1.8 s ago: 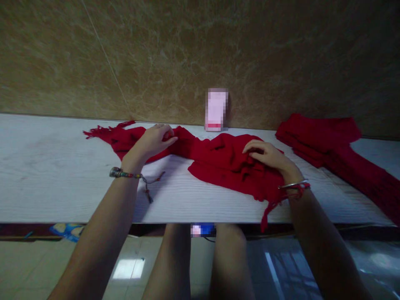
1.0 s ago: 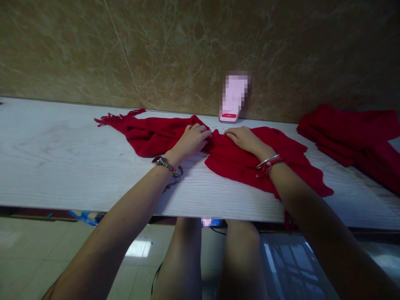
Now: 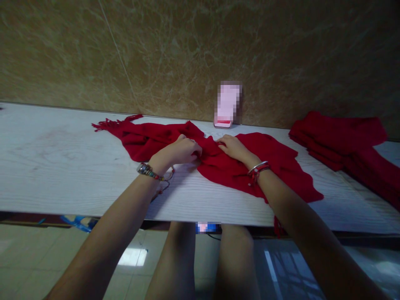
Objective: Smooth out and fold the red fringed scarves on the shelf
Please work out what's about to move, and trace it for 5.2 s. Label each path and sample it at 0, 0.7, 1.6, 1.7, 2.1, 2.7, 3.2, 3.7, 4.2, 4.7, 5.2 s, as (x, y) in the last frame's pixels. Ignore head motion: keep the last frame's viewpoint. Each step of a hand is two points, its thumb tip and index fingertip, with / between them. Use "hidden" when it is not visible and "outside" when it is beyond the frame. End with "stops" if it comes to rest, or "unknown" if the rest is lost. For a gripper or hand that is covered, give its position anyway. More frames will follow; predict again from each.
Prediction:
red fringed scarf: (223, 162) (222, 154) (224, 163) (223, 164) (222, 163) (222, 163) (222, 168) (223, 161) (229, 151) (228, 160) (228, 161)
left hand: (193, 155)/(196, 158) (194, 155)/(198, 158) (197, 145)/(197, 149) (198, 138)/(198, 139) (196, 146)/(193, 141) (196, 148)/(196, 144) (196, 151)/(196, 150) (191, 144)/(194, 137) (164, 122)/(165, 118) (181, 130)/(177, 141) (186, 135)/(189, 127)
right hand: (218, 145)/(214, 144) (231, 132)/(227, 133) (254, 126)/(250, 127) (250, 126)/(244, 127) (230, 142)/(224, 135) (228, 147)/(222, 146) (221, 151)/(215, 151) (231, 133)/(228, 135) (280, 116)/(278, 117) (249, 140)/(246, 138) (248, 137)/(244, 133)

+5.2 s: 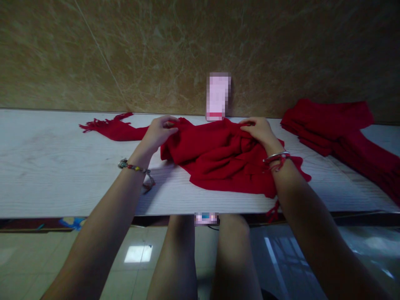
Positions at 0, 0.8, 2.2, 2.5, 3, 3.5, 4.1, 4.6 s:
red fringed scarf: (222, 154) (222, 157) (224, 146) (226, 158) (224, 160) (224, 146) (225, 157) (226, 157)
left hand: (178, 131)/(180, 122) (179, 138)/(172, 147) (162, 112)/(162, 113) (189, 158)/(183, 160) (194, 144)/(195, 141) (157, 109)/(160, 108) (184, 132)/(178, 142) (195, 143)/(199, 138)

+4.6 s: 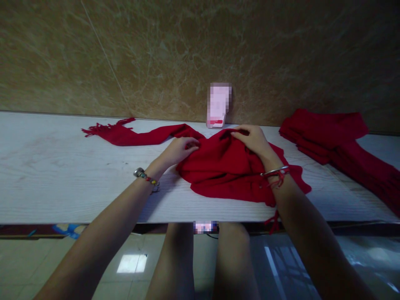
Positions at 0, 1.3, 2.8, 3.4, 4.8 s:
left hand: (196, 149)/(200, 144) (184, 147)/(183, 149) (177, 154)/(182, 156) unknown
right hand: (229, 134)/(227, 134) (232, 132)/(235, 140) (242, 128)/(239, 130) (262, 124)/(260, 125) (228, 135)/(223, 137)

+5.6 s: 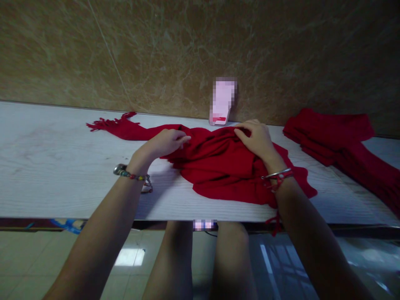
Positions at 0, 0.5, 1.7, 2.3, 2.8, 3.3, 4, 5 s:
left hand: (189, 141)/(184, 147) (181, 148)/(183, 150) (153, 134)/(155, 135) (185, 140)/(184, 141) (185, 142)/(185, 144) (168, 121)/(170, 123) (184, 143)/(184, 143) (160, 142)/(160, 141)
right hand: (235, 130)/(231, 130) (228, 143)/(220, 141) (265, 123)/(261, 122) (228, 139)/(220, 135) (227, 144)/(223, 147) (252, 127)/(253, 131) (229, 134)/(220, 132) (246, 133)/(244, 135)

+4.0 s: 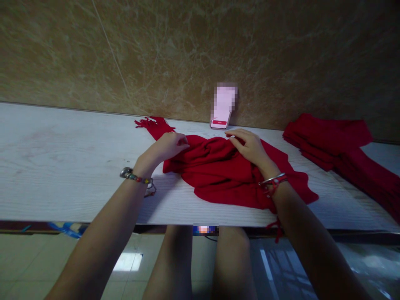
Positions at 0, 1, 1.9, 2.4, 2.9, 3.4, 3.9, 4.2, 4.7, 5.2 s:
left hand: (185, 146)/(185, 146) (161, 145)/(161, 145) (184, 145)/(187, 148) (183, 142)/(184, 143) (182, 141)/(184, 142) (174, 135)/(176, 135) (192, 141)/(192, 141) (193, 146)/(190, 148) (185, 145)/(187, 146) (186, 144)/(184, 147)
right hand: (229, 138)/(221, 136) (247, 137)/(244, 139) (222, 151)/(218, 150) (232, 138)/(229, 140) (231, 140)/(228, 143) (244, 136)/(242, 138) (225, 144)/(217, 135) (226, 147)/(220, 149) (236, 133)/(232, 135) (243, 137)/(237, 134)

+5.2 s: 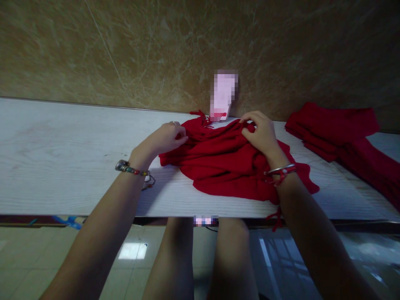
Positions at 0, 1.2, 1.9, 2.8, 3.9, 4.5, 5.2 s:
left hand: (185, 136)/(182, 140) (187, 133)/(188, 135) (191, 136)/(192, 137) (196, 141)/(197, 137) (191, 130)/(190, 130) (184, 125)/(189, 125) (197, 145)/(200, 135)
right hand: (244, 128)/(237, 125) (245, 127)/(239, 126) (228, 131)/(224, 135) (222, 138)/(216, 134) (239, 125)/(229, 122) (243, 119)/(236, 121) (226, 137)/(219, 135)

